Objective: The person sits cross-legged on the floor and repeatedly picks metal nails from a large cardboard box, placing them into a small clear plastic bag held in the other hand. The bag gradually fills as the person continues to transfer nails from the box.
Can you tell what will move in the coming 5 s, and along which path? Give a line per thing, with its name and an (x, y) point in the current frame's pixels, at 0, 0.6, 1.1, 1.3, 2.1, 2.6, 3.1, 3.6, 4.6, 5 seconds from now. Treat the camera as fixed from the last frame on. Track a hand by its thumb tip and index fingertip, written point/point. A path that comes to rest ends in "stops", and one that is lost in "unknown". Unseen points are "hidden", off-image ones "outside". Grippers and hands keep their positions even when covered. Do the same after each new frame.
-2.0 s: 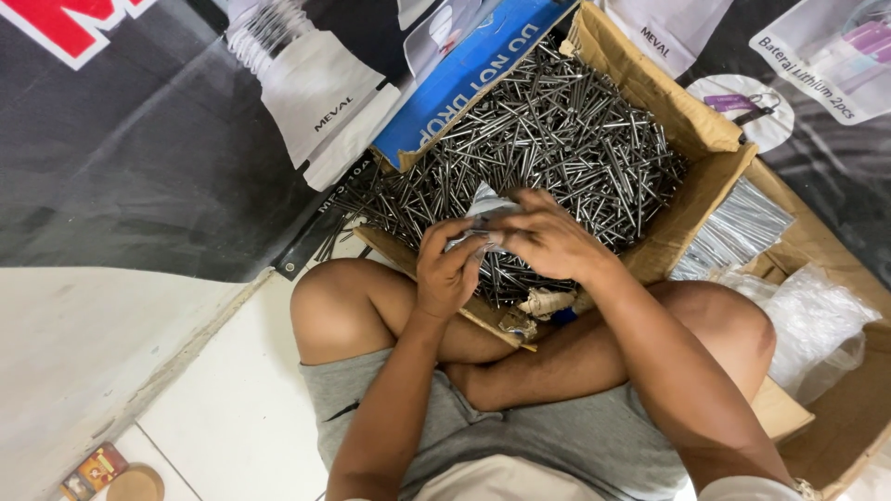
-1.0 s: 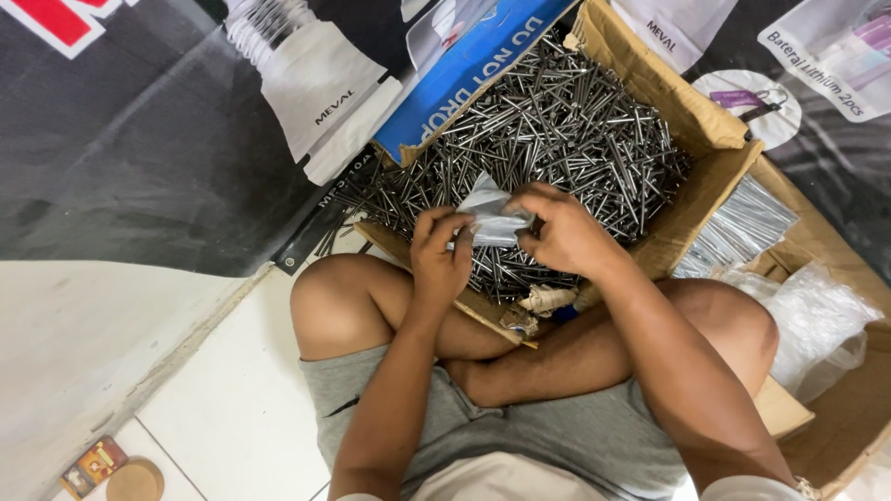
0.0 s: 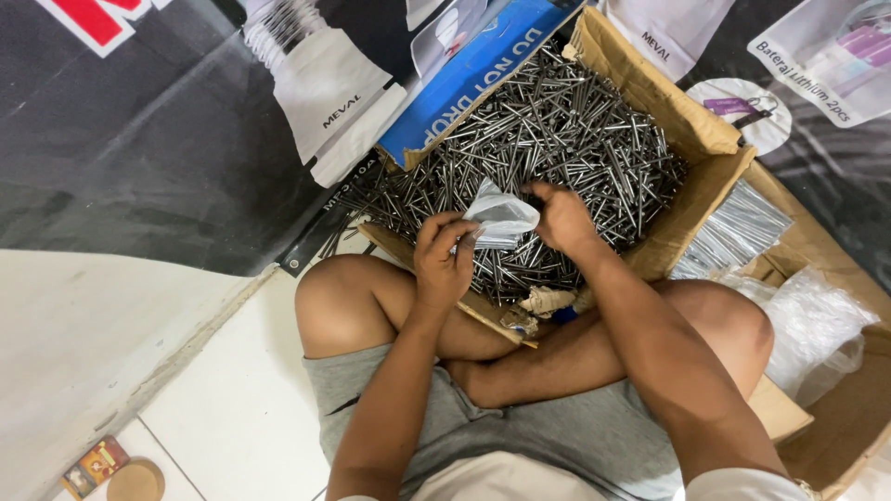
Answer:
few metal nails: hidden hidden (578, 161) (558, 176) (531, 198) (522, 209) hidden hidden hidden hidden
right hand: (530, 223)/(522, 195) (535, 199)/(547, 175) (572, 201)/(565, 174) (557, 211)/(565, 149) (526, 209)/(530, 205) (516, 217)/(514, 203) (511, 233)/(499, 228) (533, 207)/(521, 196) (548, 238)/(539, 225) (557, 238)/(553, 236)

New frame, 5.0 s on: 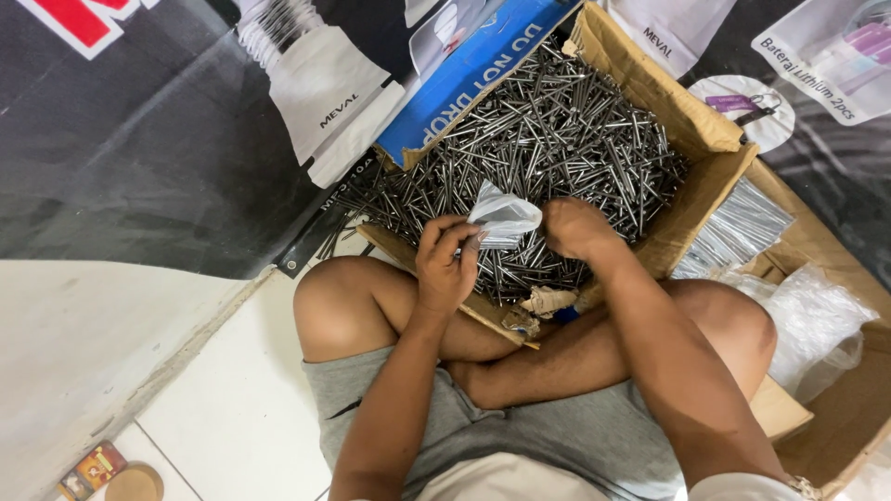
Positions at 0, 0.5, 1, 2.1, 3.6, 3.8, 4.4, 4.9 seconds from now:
few metal nails: hidden (568, 198) (540, 203) hidden hidden hidden hidden hidden
right hand: (556, 236)/(552, 234) (559, 212)/(562, 200) (534, 208)/(544, 195) (516, 228)/(500, 207) (528, 205)/(522, 184) (536, 193)/(529, 179) (532, 216)/(519, 198) (533, 209)/(527, 186)

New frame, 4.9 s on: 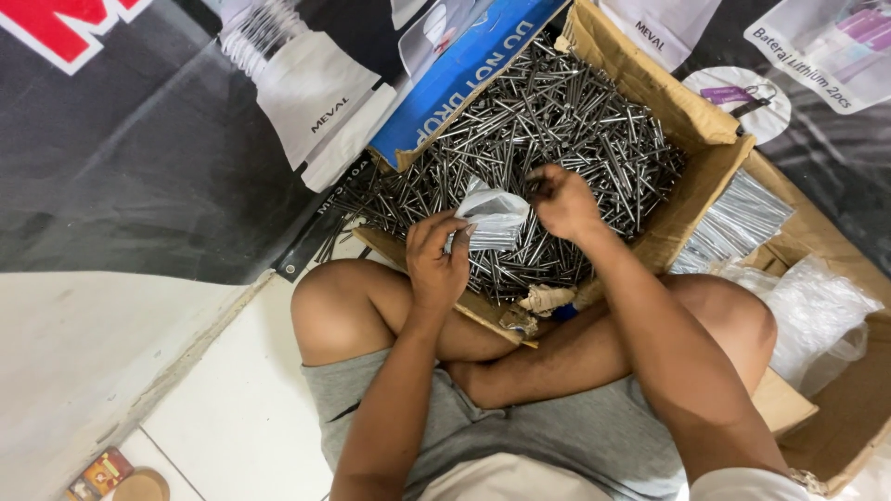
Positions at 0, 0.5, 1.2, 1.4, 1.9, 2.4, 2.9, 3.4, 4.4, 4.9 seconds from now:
few metal nails: hidden hidden (536, 178) (546, 179) (522, 221) hidden hidden hidden hidden hidden
right hand: (530, 207)/(522, 183) (531, 219)/(532, 203) (530, 203)/(532, 153) (547, 188)/(540, 158) (521, 218)/(517, 216) (498, 221)/(494, 221) (496, 224)/(493, 226) (542, 207)/(534, 180) (521, 213)/(520, 199) (513, 216)/(515, 203)

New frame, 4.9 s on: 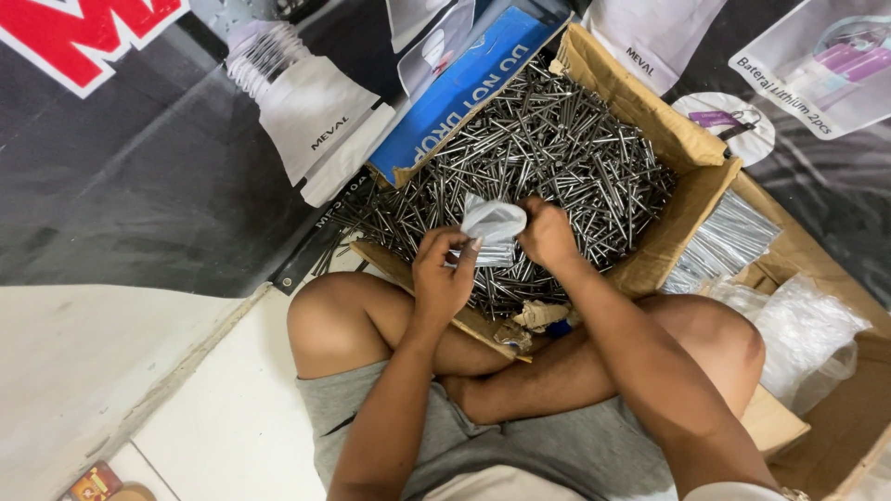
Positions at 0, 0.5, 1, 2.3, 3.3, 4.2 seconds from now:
few metal nails: hidden hidden hidden (542, 192) (499, 237) hidden
left hand: (477, 237)/(469, 243) (464, 243)/(462, 242) (480, 249)/(481, 239) (492, 249)/(481, 246) (489, 253)/(488, 253) (487, 253)/(487, 255)
right hand: (512, 227)/(514, 215) (516, 225)/(517, 211) (524, 238)/(525, 219) (530, 196)/(535, 197) (505, 243)/(489, 235) (498, 245)/(493, 238)

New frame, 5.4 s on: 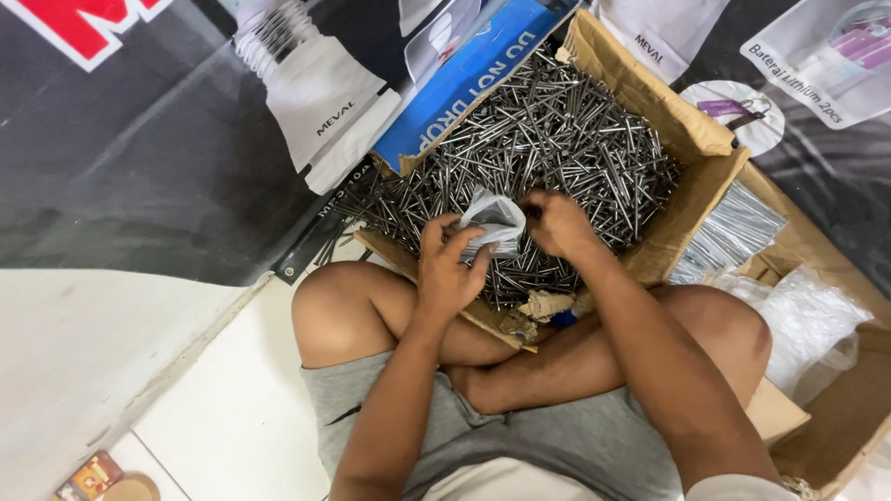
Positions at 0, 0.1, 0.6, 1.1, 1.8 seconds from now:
right hand: (529, 229)/(519, 210) (530, 240)/(520, 217) (534, 231)/(524, 221) (562, 185)/(556, 174) (547, 237)/(539, 222)

